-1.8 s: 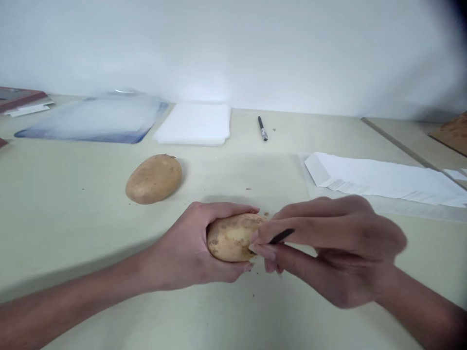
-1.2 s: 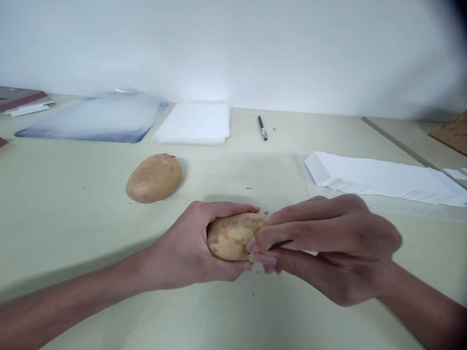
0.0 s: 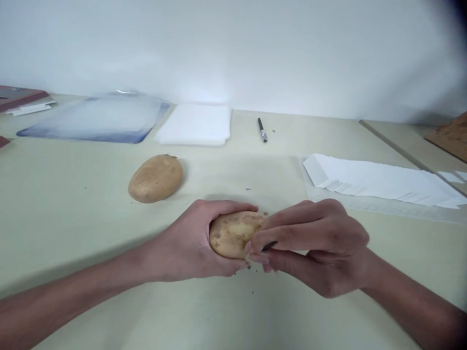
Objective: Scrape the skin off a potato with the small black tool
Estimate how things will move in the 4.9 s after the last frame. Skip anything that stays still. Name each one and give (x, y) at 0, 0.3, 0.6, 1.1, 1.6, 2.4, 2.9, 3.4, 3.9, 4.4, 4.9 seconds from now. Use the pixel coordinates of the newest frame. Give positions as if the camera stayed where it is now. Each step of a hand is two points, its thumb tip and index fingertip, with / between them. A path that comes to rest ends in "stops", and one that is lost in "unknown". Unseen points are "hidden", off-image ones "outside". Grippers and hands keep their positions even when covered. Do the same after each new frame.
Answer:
partly scraped potato: (236, 234) (238, 227) (243, 215) (251, 215) (254, 212) (234, 224) (235, 233) (236, 226) (245, 230) (244, 234) (244, 235)
thin flat black scraping tool: (266, 247) (300, 206) (323, 162) (308, 183) (296, 201) (275, 195) (305, 170) (315, 164) (286, 182) (280, 184) (275, 183)
left hand: (246, 265)/(264, 213) (246, 260)/(252, 195) (256, 243)/(260, 198) (251, 234)/(261, 241) (254, 256)/(265, 241) (247, 258)/(243, 201) (238, 282)/(254, 194) (256, 279)/(255, 197) (266, 274)/(263, 194) stops
right hand: (259, 253)/(253, 263) (287, 213)/(290, 212) (319, 159)/(316, 165) (296, 172)/(288, 168) (275, 189)/(261, 193) (280, 194)/(269, 193) (297, 174)/(293, 172) (311, 164)/(309, 170) (283, 185)/(282, 191) (275, 191)/(275, 188) (271, 188)/(270, 186)

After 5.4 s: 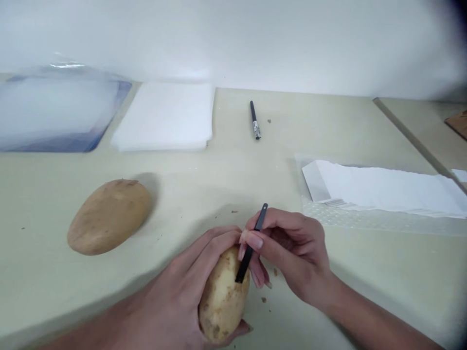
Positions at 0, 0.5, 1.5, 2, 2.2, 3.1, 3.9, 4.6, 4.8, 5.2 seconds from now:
partly scraped potato: (224, 295) (224, 293) (224, 292) (224, 291) (224, 291) (224, 290) (224, 290) (225, 282) stops
thin flat black scraping tool: (252, 243) (255, 242) (254, 253) (259, 243) (258, 245) (256, 241) (257, 243) (284, 337) (266, 309) (276, 320)
right hand: (248, 241)/(250, 251) (250, 240)/(250, 251) (249, 250)/(249, 263) (255, 241)/(253, 254) (254, 244)/(253, 257) (254, 232)/(248, 245) (254, 237)/(248, 249) (283, 317)/(278, 327) (275, 320)/(276, 316) (294, 348)/(288, 337)

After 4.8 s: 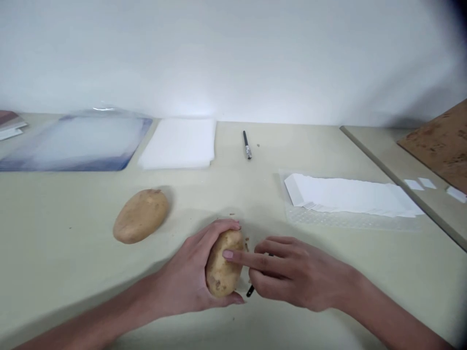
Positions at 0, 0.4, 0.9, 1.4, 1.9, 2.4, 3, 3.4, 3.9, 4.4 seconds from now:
thin flat black scraping tool: (257, 280) (263, 283) (266, 249) (260, 246) (259, 253) (286, 241) (315, 218) (290, 205) (274, 231) (262, 228)
left hand: (242, 300)/(240, 227) (243, 300)/(239, 227) (245, 306)/(242, 229) (244, 304)/(241, 227) (245, 305)/(240, 226) (243, 307)/(240, 230) (243, 306)/(240, 230) (245, 311)/(244, 227) stops
right hand: (262, 284)/(265, 287) (273, 292)/(273, 299) (239, 275)/(237, 251) (235, 264)/(235, 260) (238, 262)/(239, 261) (258, 249)/(259, 247) (282, 211)/(285, 216) (276, 205)/(254, 200) (263, 239)/(258, 231) (254, 231)/(253, 230)

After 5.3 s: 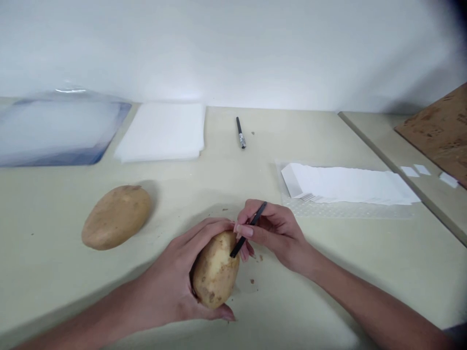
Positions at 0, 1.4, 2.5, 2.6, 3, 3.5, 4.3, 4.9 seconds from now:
right hand: (242, 232)/(243, 232) (238, 233)/(239, 234) (241, 235)/(242, 230) (241, 236)/(240, 230) (243, 247)/(243, 240) (242, 232)/(243, 231) (239, 237)/(237, 232) (239, 231)/(241, 231)

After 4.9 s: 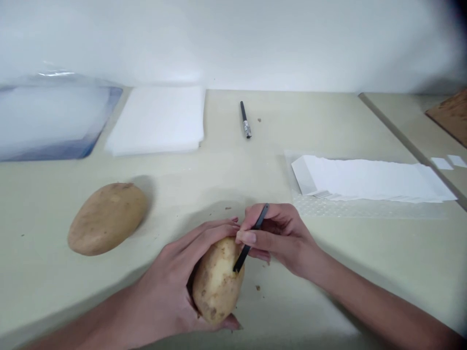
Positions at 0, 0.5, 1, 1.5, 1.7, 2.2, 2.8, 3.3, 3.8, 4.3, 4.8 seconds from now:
partly scraped potato: (218, 280) (218, 279) (217, 279) (219, 278) (223, 280) (223, 280) (223, 280) (201, 276) (215, 282) stops
thin flat black scraping tool: (251, 238) (259, 256) (260, 233) (289, 223) (300, 249) (330, 240) (292, 223) (273, 252) (262, 242) (250, 246) (250, 248)
left hand: (239, 329)/(239, 230) (242, 334)/(240, 231) (237, 324)/(236, 230) outside/(245, 235) (263, 301)/(257, 246) (200, 275)/(167, 311) (197, 304)/(194, 233) (210, 314)/(220, 227) (224, 317)/(241, 238) (227, 311)/(237, 233) (234, 315)/(244, 236)
right hand: (244, 241)/(247, 241) (249, 261)/(250, 255) (251, 236)/(250, 234) (278, 218)/(280, 221) (283, 247)/(287, 252) (311, 235)/(311, 240) (283, 224)/(282, 224) (259, 257)/(262, 256) (253, 237)/(253, 246) (245, 241)/(244, 252) (238, 247)/(243, 254)

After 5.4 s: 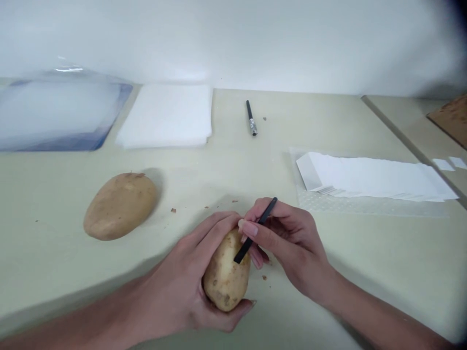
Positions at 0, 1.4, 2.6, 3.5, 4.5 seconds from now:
thin flat black scraping tool: (256, 230) (255, 236) (255, 236) (255, 236) (253, 241)
right hand: (244, 225)/(248, 234) (246, 231)/(253, 241) (244, 233)/(252, 244) (249, 232)/(253, 241) (241, 239)/(251, 253)

